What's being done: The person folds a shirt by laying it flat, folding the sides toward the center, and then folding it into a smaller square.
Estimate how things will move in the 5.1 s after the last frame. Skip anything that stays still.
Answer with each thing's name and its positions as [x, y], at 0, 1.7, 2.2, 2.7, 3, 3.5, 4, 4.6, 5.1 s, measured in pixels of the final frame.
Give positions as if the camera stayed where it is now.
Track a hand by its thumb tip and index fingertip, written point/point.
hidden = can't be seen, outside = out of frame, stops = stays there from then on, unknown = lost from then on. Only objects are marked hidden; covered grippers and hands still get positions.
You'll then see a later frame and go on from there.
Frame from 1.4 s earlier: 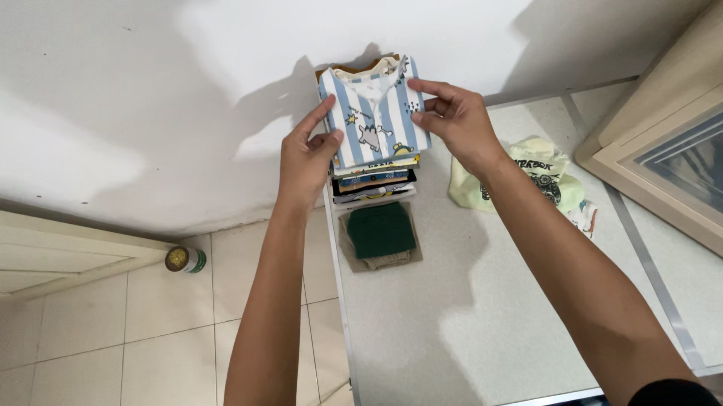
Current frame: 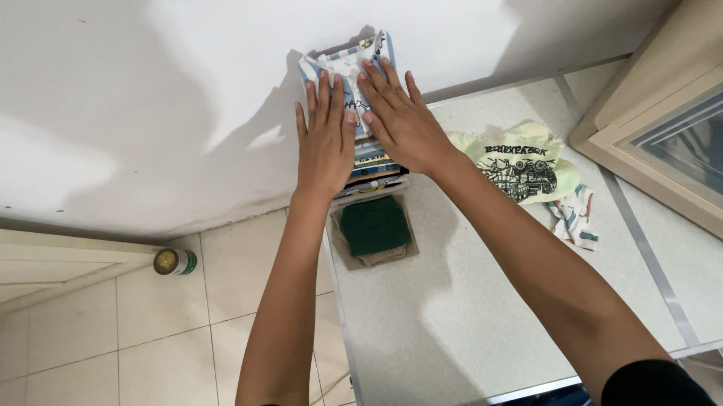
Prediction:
blue and white striped shirt: [351, 90] [345, 60] stops
light green tie-dye shirt: [514, 167] [514, 167] [514, 167] [514, 167] [514, 167] [516, 143] [581, 234] [480, 266] [483, 279]
white garment with colorful print: [575, 217] [575, 217] [575, 217] [575, 217] [575, 217] [575, 217] [575, 217] [611, 210] [603, 217]
left hand: [349, 114]/[336, 78] [518, 285]/[532, 259] [524, 287]/[538, 261] [521, 274]/[535, 256] [524, 217]/[540, 202] [533, 164]/[533, 161] [552, 225]/[553, 221] [447, 233]/[448, 228] [456, 243]/[455, 241]

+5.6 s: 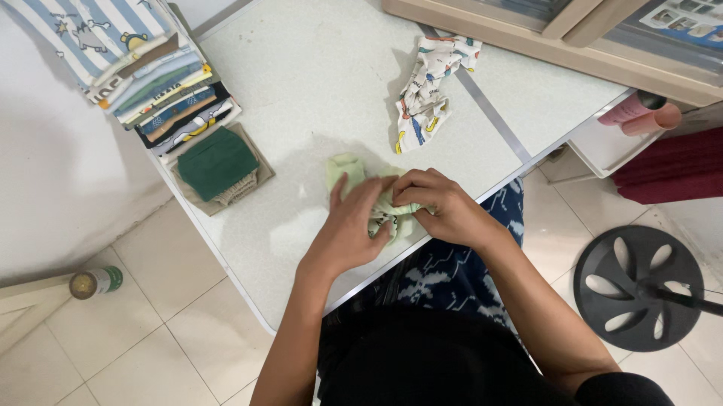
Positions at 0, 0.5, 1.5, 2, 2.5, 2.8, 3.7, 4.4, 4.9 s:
light green tie-dye shirt: [375, 197] [397, 205] [383, 202] [391, 205] [400, 202] [403, 200] [401, 215] [386, 202] [378, 202]
white garment with colorful print: [429, 90] [429, 90] [429, 90] [429, 90] [441, 75] [475, 79] [493, 98] stops
left hand: [386, 219]/[386, 175] [376, 184]/[375, 170] [333, 200]/[332, 195] [349, 186]/[339, 165] [360, 189]/[353, 179] [360, 191]/[351, 181] [364, 222]/[360, 199] [294, 208]/[284, 200] [270, 194]/[283, 192]
right hand: [413, 212]/[394, 201] [418, 190]/[420, 175] [426, 207]/[416, 194] [426, 190]/[425, 177] [411, 147]/[410, 120] [451, 145]/[461, 116] [442, 172]/[441, 163] [457, 151]/[449, 145] [461, 142]/[449, 151]

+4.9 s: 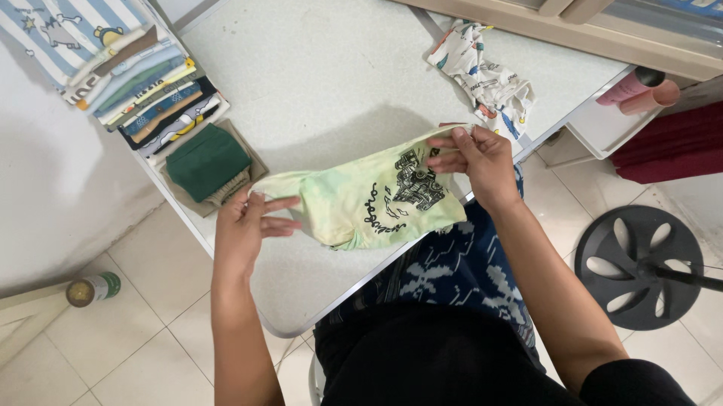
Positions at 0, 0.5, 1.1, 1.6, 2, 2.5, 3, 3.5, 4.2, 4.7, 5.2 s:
light green tie-dye shirt: [373, 196] [354, 109] [358, 130] [364, 154] [364, 154] [365, 171] stops
left hand: [261, 193]/[275, 191] [232, 130]/[238, 111] [292, 231]/[298, 209] [311, 255]/[312, 238] [329, 168]/[333, 148] [347, 189]/[318, 150] [333, 158]/[325, 128] [336, 162]/[320, 123] [324, 152]/[318, 118] [332, 161]/[322, 131] [352, 186]/[331, 149]
right hand: [456, 131]/[444, 141] [480, 56]/[461, 53] [471, 169]/[465, 167] [485, 204]/[470, 192] [402, 160]/[402, 136] [394, 187]/[407, 138] [338, 163]/[339, 124] [415, 133]/[426, 92] [400, 134]/[408, 92] [419, 138]/[425, 99] [398, 180]/[407, 134]

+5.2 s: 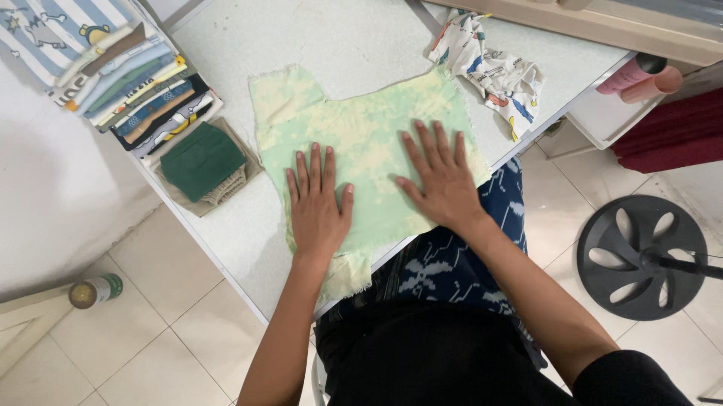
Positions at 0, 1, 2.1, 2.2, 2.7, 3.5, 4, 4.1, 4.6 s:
light green tie-dye shirt: [366, 171] [368, 173] [365, 172] [364, 179] [366, 180] [370, 186] stops
left hand: [350, 185]/[328, 148] [270, 134]/[255, 124] [256, 144]/[255, 124] [258, 148]/[256, 128] [262, 154]/[261, 139] [266, 159]/[266, 151] [260, 158]/[264, 134] [259, 158]/[265, 134] [264, 162]/[274, 144]
right hand: [396, 177]/[405, 131] [437, 81]/[434, 73] [447, 96]/[446, 88] [456, 103]/[450, 94] [467, 120]/[455, 113] [315, 128]/[317, 115] [339, 183]/[328, 182] [339, 186]/[328, 183] [352, 199]/[339, 198]

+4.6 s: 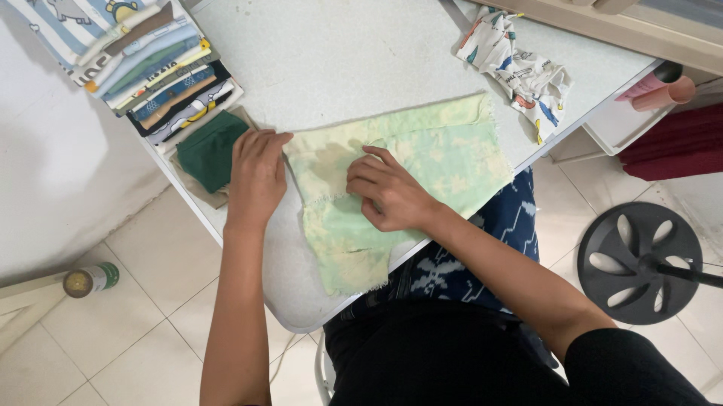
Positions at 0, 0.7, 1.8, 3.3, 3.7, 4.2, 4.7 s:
light green tie-dye shirt: [392, 183] [395, 173] [395, 173] [400, 155] [402, 148] stops
left hand: [277, 155]/[289, 137] [346, 172]/[322, 128] [355, 157]/[333, 117] [327, 238]/[333, 232] [314, 190]/[319, 177] [327, 195]/[335, 181] [320, 192]/[327, 165]
right hand: [367, 196]/[355, 194] [338, 173]/[343, 127] [448, 125]/[463, 82] [390, 233]/[384, 224] [384, 179]/[384, 176] [383, 174]/[385, 165] [377, 179]/[371, 156]

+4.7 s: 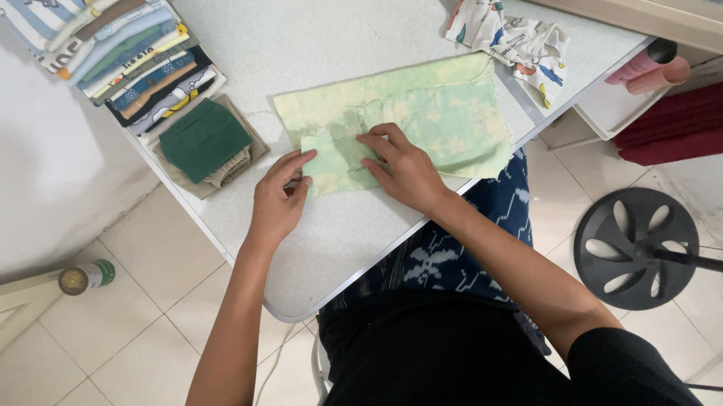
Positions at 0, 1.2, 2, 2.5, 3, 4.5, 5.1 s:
left hand: [310, 179]/[316, 151] [308, 180]/[310, 151] [304, 183]/[306, 152] [304, 179]/[305, 151] [300, 190]/[295, 159] [347, 153]/[330, 115] [347, 147]/[331, 112]
right hand: [367, 164]/[360, 140] [498, 149]/[499, 136] [495, 126]/[495, 116] [403, 184]/[400, 160] [379, 197]/[371, 169] [448, 141]/[453, 100] [373, 141]/[378, 95]

